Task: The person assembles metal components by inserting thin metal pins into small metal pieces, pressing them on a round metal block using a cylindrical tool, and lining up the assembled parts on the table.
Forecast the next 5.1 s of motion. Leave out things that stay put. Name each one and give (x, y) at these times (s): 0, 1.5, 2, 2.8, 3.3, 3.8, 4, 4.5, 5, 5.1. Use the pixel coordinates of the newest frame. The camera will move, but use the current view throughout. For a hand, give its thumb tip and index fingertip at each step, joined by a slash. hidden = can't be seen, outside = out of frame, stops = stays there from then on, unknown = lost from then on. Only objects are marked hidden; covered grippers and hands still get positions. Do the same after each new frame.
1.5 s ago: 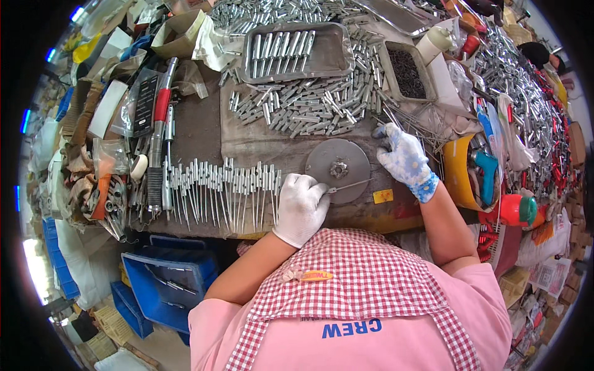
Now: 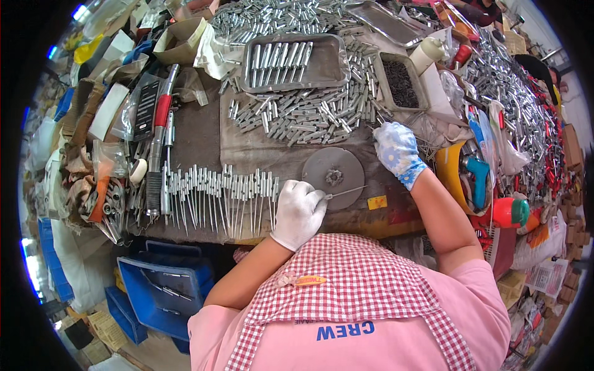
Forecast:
metal pin with sleeve: (341, 193) (327, 197) (326, 196) (291, 211) (291, 214) (291, 217) (291, 217) hidden hidden hidden
small metal sleeve: hidden hidden hidden hidden hidden hidden (317, 140) (326, 189) (319, 198) (323, 201)
thin metal pin: hidden hidden hidden hidden hidden hidden hidden (360, 184) (349, 201) (349, 199)
left hand: (323, 201)/(322, 197) (322, 203)/(322, 197) (322, 203)/(322, 196) (285, 189)/(294, 181) (340, 218)/(348, 191) (305, 139)/(304, 128) (308, 148)/(310, 138) (317, 195)/(320, 184) (316, 201)/(318, 194) (318, 206)/(322, 199)
right hand: (379, 142)/(379, 139) (334, 200)/(331, 192) (332, 200)/(336, 193) (358, 256)/(337, 180) (342, 245)/(327, 200) (387, 138)/(391, 133) (390, 138)/(393, 137) (376, 189)/(362, 183) (355, 202)/(351, 195) (358, 202)/(354, 196)

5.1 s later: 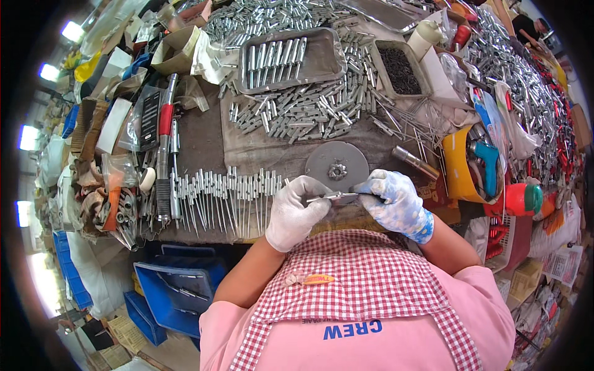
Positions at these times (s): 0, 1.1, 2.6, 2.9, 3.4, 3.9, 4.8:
cylindrical metal tool: (416, 163) (416, 163) (416, 163) (413, 160) (360, 199) (357, 198) (389, 163)
thin metal pin: (353, 194) (354, 186) (339, 188) (359, 183) (362, 180) (359, 180) hidden
left hand: (322, 202)/(325, 195) (329, 198)/(328, 192) (328, 195)/(330, 189) (331, 195)/(330, 190) (330, 198)/(330, 190) (329, 196)/(330, 188) (294, 193)/(288, 166)
right hand: (362, 196)/(357, 190) (370, 135)/(370, 128) (341, 195)/(343, 183) (413, 173)/(429, 140) (368, 218)/(363, 183) (368, 216)/(364, 186) (396, 170)/(397, 151)

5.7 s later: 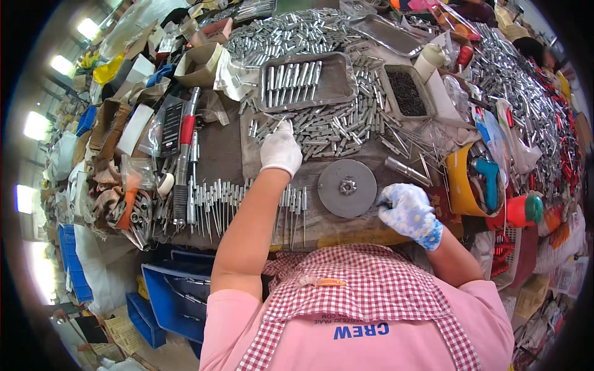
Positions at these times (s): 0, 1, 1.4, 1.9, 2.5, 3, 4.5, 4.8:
small metal sleeve: hidden (344, 208) (347, 206) (342, 199) (342, 205) (339, 204) (309, 196) hidden
thin metal pin: (379, 205) (361, 205) (359, 203) (364, 187) (349, 204) hidden (307, 226) (307, 226)
left hand: (291, 144)/(283, 132) (341, 213)/(345, 205) (341, 210)/(345, 202) (338, 202)/(338, 198) (338, 207)/(339, 201) (338, 209)/(340, 203) (314, 140)/(314, 135) (321, 165)/(327, 155)
right hand: (381, 208)/(379, 201) (371, 209)/(367, 201) (369, 207)/(365, 199) (381, 138)/(382, 134) (352, 210)/(345, 202) (345, 210)/(350, 202) (429, 154)/(434, 153) (384, 182)/(382, 176)

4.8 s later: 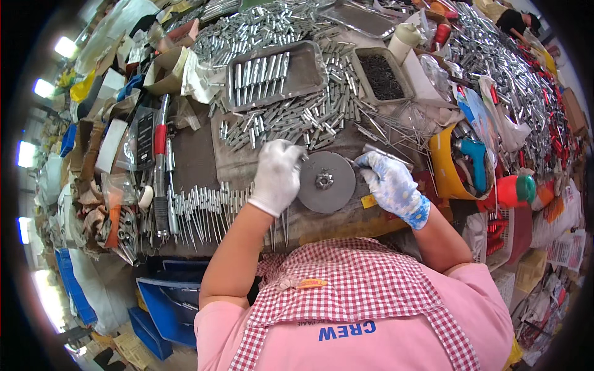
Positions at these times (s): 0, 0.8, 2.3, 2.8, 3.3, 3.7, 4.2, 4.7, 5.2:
small metal sleeve: (303, 158) (311, 197) (321, 201) (320, 199) (319, 201) (317, 201) (310, 200) hidden hidden
thin metal pin: (353, 162) (331, 193) (345, 191) (332, 191) (322, 200) (322, 198) (326, 208) (312, 220) (297, 232)
left hand: (295, 162)/(299, 150) (309, 200)/(308, 192) (318, 205)/(316, 200) (316, 205)/(315, 198) (316, 207)/(316, 198) (314, 204)/(315, 197) (298, 201)/(305, 194) (296, 202)/(306, 181) (360, 136)/(364, 129)
right hand: (363, 173)/(360, 166) (346, 205)/(340, 195) (367, 136)/(365, 134) (345, 180)/(332, 173) (327, 201)/(325, 195) (330, 207)/(328, 193) (338, 203)/(338, 187) (394, 146)/(397, 141) (405, 146)/(407, 139)

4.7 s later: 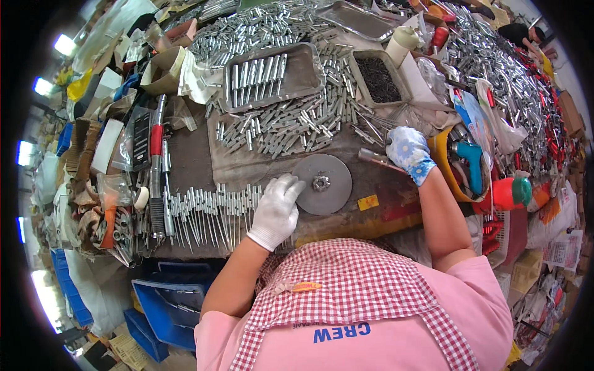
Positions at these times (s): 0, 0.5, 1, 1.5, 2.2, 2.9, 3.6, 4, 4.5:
thin metal pin: (307, 223) (293, 235) (293, 235) (293, 235) hidden hidden hidden hidden hidden
small metal sleeve: hidden hidden (365, 139) (350, 165) (327, 202) (319, 201) (317, 201) stops
thin metal pin: hidden hidden (383, 152) (373, 170) (342, 199) (341, 191) (325, 200) (325, 200) (331, 195)
left hand: (291, 205)/(301, 184) (354, 139)/(359, 132) (360, 140)/(358, 134) (341, 170)/(343, 161) (319, 208)/(321, 200) (314, 207)/(313, 203) (316, 207)/(316, 199) stops
right hand: (389, 149)/(392, 144) (400, 149)/(402, 142) (389, 159)/(387, 150) (381, 173)/(382, 168) (348, 203)/(344, 196) (367, 137)/(368, 135) (329, 205)/(324, 197) (329, 204)/(325, 198) (332, 217)/(328, 201)

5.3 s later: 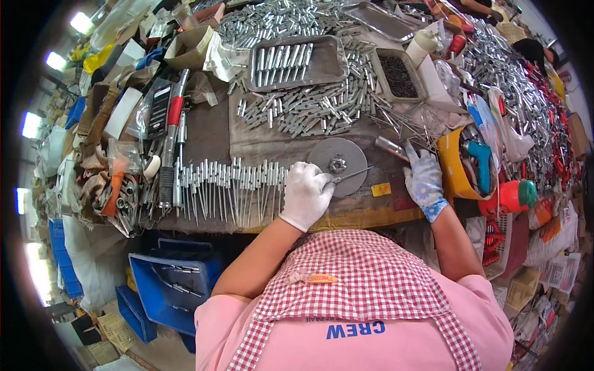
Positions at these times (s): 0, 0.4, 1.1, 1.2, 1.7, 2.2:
cylindrical metal tool: (395, 150) (354, 156) (401, 139) (402, 152) (359, 186) (397, 164)
small metal sleeve: (335, 180) (334, 180) (337, 181) (336, 180) (335, 182) (321, 184)
thin metal pin: (356, 173) (355, 176) (358, 177) (358, 176) (350, 188) (342, 199)
left hand: (330, 184)/(331, 182) (330, 185)/(329, 180) (332, 185)/(331, 181) (332, 185)/(332, 181) (331, 188)/(329, 183) (311, 183)/(319, 180)
right hand: (409, 174)/(413, 144) (378, 174)/(379, 148) (408, 146)/(415, 135) (410, 162)/(415, 145) (368, 211)/(370, 178) (401, 185)/(407, 157)

